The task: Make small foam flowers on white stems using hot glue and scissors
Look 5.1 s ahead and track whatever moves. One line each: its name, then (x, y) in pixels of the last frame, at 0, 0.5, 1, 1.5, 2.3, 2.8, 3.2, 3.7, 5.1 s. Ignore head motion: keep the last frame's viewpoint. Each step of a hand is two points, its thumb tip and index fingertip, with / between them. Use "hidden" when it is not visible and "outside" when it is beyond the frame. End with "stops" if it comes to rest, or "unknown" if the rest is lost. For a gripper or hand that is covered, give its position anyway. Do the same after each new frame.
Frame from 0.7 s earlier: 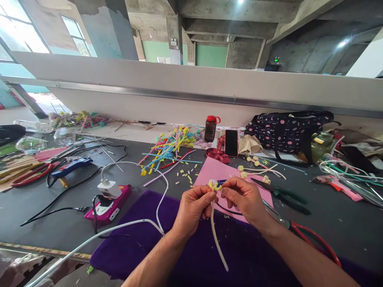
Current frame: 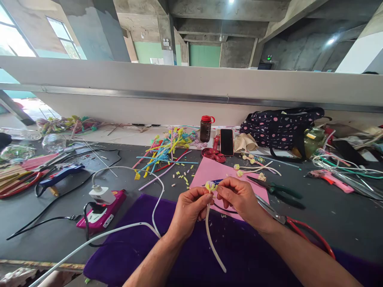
small foam flower on white stem: (208, 210) (207, 211) (208, 210) (204, 211) (206, 217) (204, 220) (203, 220) (204, 219) (211, 208)
left hand: (211, 194)/(211, 199) (213, 194)/(212, 200) (214, 195)/(213, 201) (211, 197)/(211, 202) (214, 205)/(213, 211) (213, 205)/(213, 213) (212, 205)/(212, 213) (213, 204)/(213, 212) (208, 195)/(210, 201)
right hand: (218, 188)/(218, 194) (218, 188)/(219, 195) (218, 188)/(220, 197) (222, 185)/(219, 182) (223, 197)/(212, 193) (221, 202)/(210, 199) (220, 200)/(211, 200) (222, 197)/(210, 194) (207, 204)/(208, 208)

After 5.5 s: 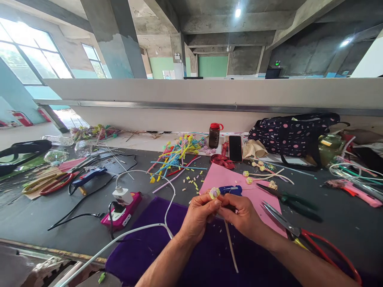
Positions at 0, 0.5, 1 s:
large scissors with red and yellow handles: (300, 234) (300, 234) (306, 244)
left hand: (220, 202)/(222, 203) (216, 198)/(220, 199) (228, 197)/(233, 200)
right hand: (217, 209)/(217, 215) (293, 227)/(288, 223) (338, 270)/(316, 237)

